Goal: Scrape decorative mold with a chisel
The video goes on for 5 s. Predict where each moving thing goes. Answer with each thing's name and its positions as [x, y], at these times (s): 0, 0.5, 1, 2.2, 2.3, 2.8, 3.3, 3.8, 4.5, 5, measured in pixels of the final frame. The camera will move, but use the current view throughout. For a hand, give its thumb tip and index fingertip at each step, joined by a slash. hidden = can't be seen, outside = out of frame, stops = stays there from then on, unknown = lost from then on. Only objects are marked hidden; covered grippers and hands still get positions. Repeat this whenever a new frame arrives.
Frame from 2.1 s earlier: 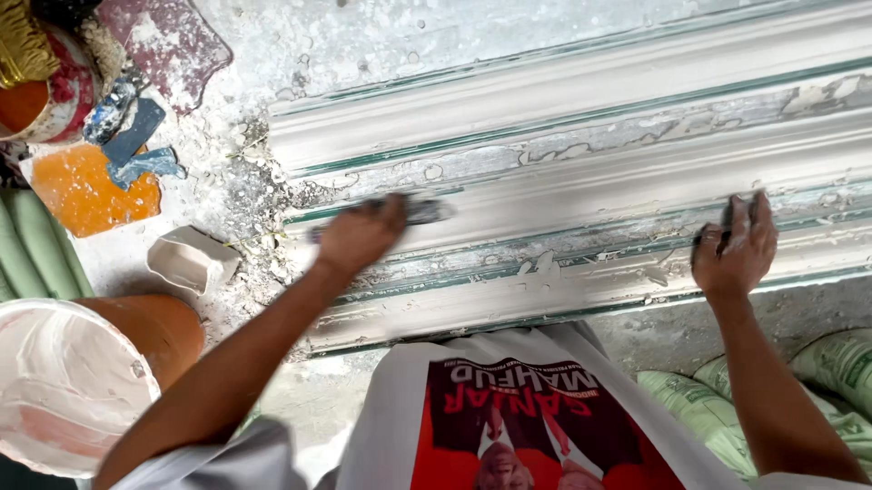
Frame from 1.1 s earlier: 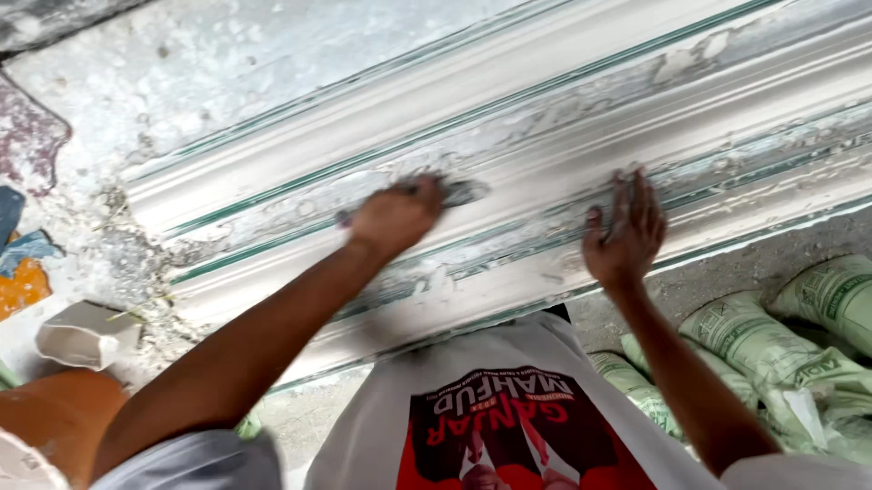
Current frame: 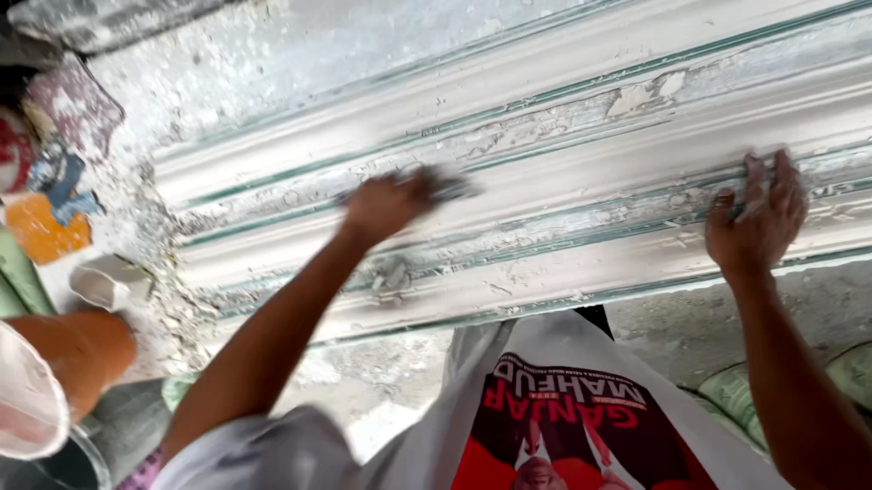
metal scraper chisel with purple handle: [416, 192] [621, 147] [526, 169] outside outside outside outside outside outside outside
left hand: [435, 208]/[427, 170] [631, 149]/[629, 136] [529, 175]/[545, 159] outside outside outside outside outside outside outside
right hand: [734, 195]/[751, 156] [731, 197]/[757, 158] [719, 195]/[749, 157] outside outside outside outside outside outside outside

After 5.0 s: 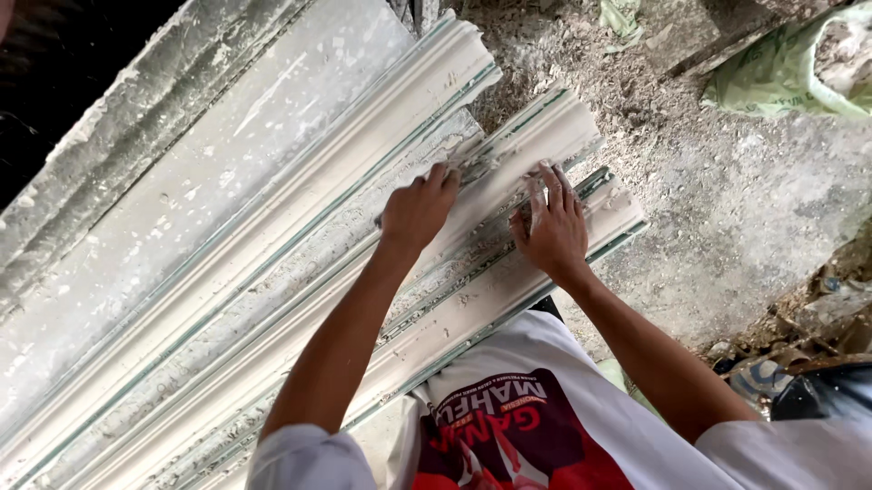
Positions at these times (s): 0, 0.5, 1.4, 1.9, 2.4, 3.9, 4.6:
metal scraper chisel with purple handle: [444, 182] [495, 130] [477, 152] [453, 108] [369, 326] [344, 337] [437, 266]
left hand: [449, 195]/[448, 178] [500, 126]/[500, 123] [495, 146]/[492, 141] [462, 159]/[447, 129] [370, 370]/[362, 335] [340, 371]/[346, 357] [444, 313]/[439, 287]
right hand: [518, 212]/[528, 177] [513, 214]/[524, 177] [515, 218]/[527, 178] [516, 212]/[526, 186] [524, 207]/[532, 178] [580, 200]/[577, 183] [579, 203]/[576, 183]

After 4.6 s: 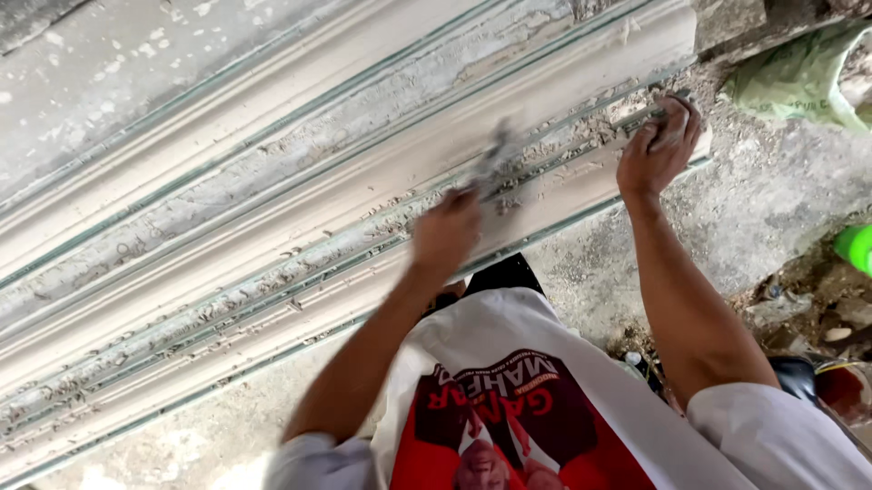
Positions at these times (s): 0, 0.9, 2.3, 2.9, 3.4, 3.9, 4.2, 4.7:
metal scraper chisel with purple handle: [482, 170] [556, 137] [611, 103] [565, 258] [438, 210] [382, 227] [335, 250] [246, 297]
left hand: [476, 224]/[481, 192] [542, 172]/[554, 155] [604, 143]/[603, 133] [580, 264]/[548, 241] [489, 212]/[446, 211] [419, 224]/[380, 227] [370, 245]/[341, 249] [273, 297]/[251, 295]
right hand: [660, 121]/[658, 102] [652, 120]/[670, 98] [746, 90]/[758, 76] [746, 62]/[753, 53] [501, 119]/[477, 97] [502, 125]/[477, 104] [507, 124]/[480, 104] [514, 119]/[495, 97]

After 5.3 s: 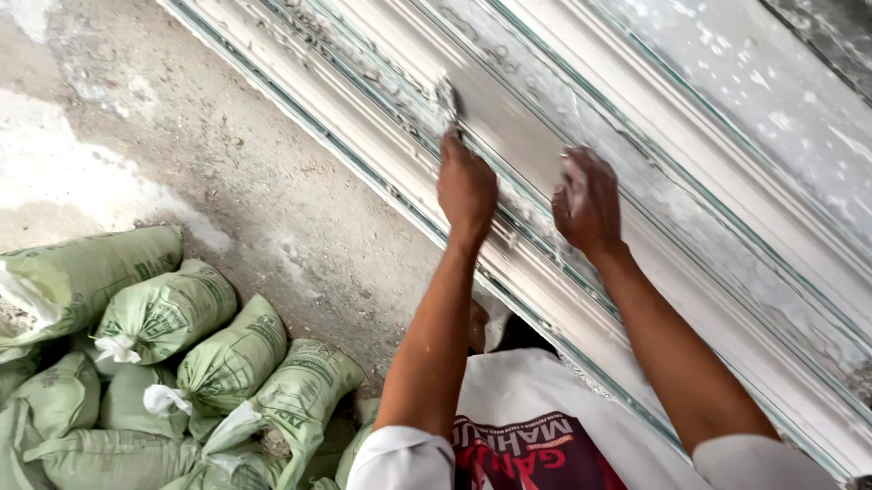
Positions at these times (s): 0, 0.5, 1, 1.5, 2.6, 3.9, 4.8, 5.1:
metal scraper chisel with purple handle: [451, 120] [322, 6] outside outside outside outside outside outside
left hand: [474, 157]/[455, 136] [340, 40]/[323, 22] outside outside outside outside outside outside
right hand: [558, 185]/[561, 153] [532, 185]/[540, 155] [548, 197]/[562, 175] outside outside outside outside outside

